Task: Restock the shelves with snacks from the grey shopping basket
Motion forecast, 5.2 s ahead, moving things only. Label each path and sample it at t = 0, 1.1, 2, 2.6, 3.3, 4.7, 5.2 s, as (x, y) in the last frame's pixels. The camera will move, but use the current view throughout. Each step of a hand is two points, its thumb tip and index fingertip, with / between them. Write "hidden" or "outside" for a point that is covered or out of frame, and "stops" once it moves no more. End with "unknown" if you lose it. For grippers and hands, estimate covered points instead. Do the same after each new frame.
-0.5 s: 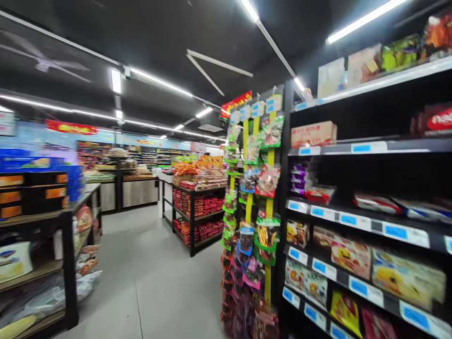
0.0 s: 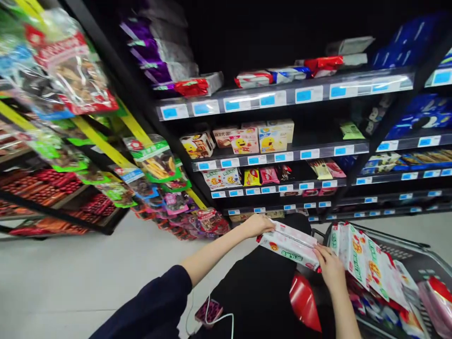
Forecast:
white and red biscuit pack: (290, 245) (293, 244) (294, 252) (293, 251) (293, 247) (294, 236) (293, 229)
right hand: (316, 251)/(312, 247) (322, 251)/(320, 255) (323, 252)/(323, 261) (323, 252)/(322, 259) (324, 251)/(326, 249) (333, 247)/(332, 255) (331, 250)/(330, 249)

